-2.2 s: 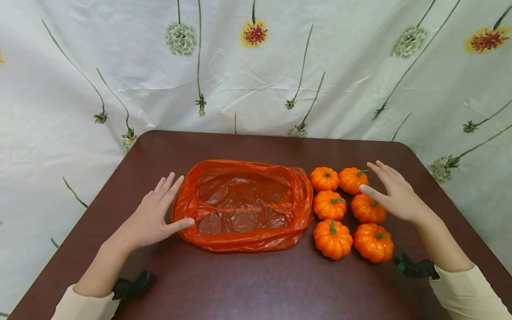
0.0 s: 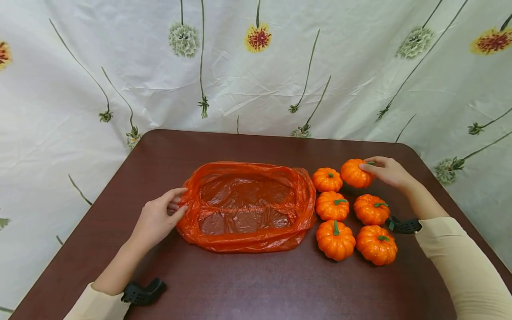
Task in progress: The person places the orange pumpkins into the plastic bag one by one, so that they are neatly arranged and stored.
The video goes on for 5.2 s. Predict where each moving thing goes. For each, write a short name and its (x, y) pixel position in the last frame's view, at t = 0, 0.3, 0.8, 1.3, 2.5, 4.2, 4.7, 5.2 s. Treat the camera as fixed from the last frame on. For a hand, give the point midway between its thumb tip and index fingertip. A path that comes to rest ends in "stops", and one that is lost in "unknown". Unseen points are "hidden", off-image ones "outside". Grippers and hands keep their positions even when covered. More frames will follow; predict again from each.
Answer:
small orange pumpkin: (357, 173) (352, 169) (337, 165) (318, 169) (271, 182) (222, 188) (217, 186) (215, 188)
right hand: (351, 164) (346, 159) (331, 154) (311, 158) (264, 170) (215, 177) (212, 176) (211, 177)

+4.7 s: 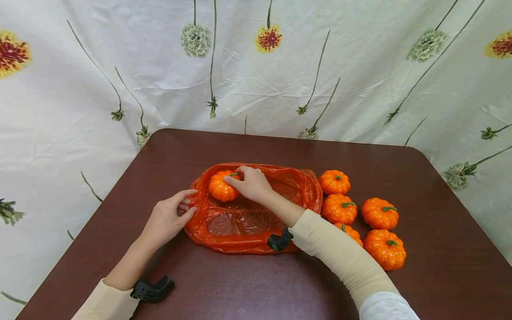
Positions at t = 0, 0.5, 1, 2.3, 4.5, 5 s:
right hand: (220, 175) (219, 177) (219, 178) (246, 180) (330, 168) (325, 174)

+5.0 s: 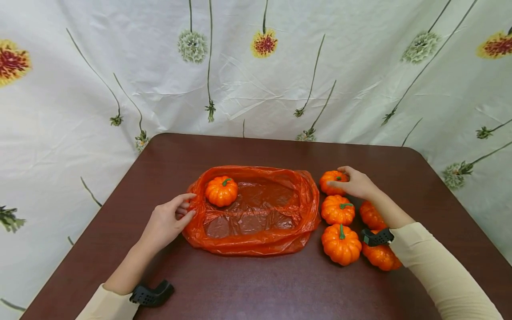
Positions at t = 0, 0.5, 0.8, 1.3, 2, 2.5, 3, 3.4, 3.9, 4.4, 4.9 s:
small orange pumpkin: (334, 183) (333, 183) (334, 182) (334, 179) (322, 172) (311, 172) (296, 173) (285, 176) (269, 181) (256, 187) (253, 191)
right hand: (323, 176) (321, 178) (322, 177) (322, 171) (310, 165) (299, 165) (283, 168) (271, 170) (255, 175) (242, 181) (239, 186)

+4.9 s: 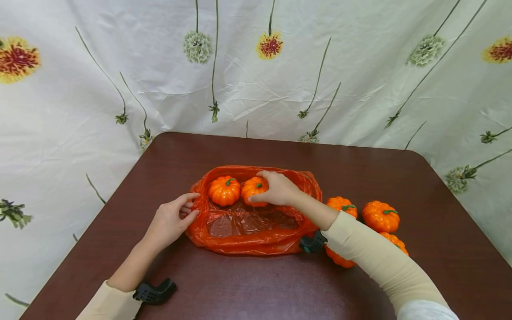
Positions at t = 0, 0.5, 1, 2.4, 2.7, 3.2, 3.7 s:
right hand: (243, 186) (244, 183) (243, 182) (265, 180) (276, 179) (296, 181) (317, 183)

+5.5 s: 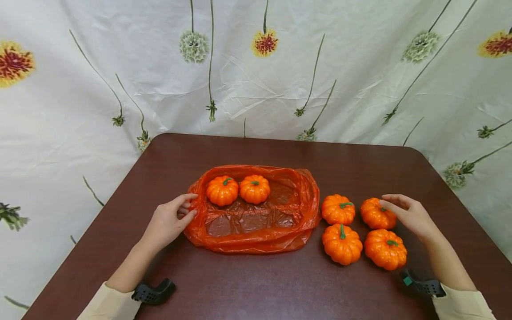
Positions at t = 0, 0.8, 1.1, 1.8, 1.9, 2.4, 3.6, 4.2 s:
small orange pumpkin: (378, 214) (378, 213) (378, 214) (381, 210) (381, 207) (373, 197) (319, 186) (295, 182)
right hand: (370, 199) (369, 200) (369, 201) (371, 197) (371, 196) (364, 185) (307, 173) (286, 170)

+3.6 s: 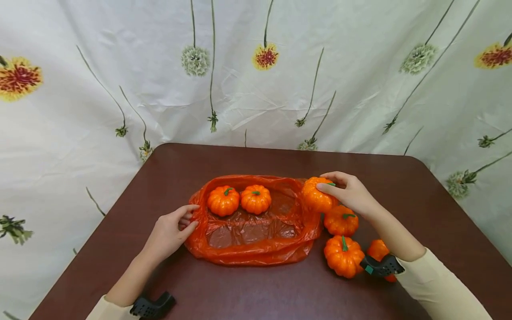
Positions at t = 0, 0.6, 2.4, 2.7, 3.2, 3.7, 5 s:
small orange pumpkin: (320, 195) (296, 191) (286, 198) stops
right hand: (308, 182) (287, 179) (276, 186) (276, 187) (278, 184) (284, 184) (326, 200)

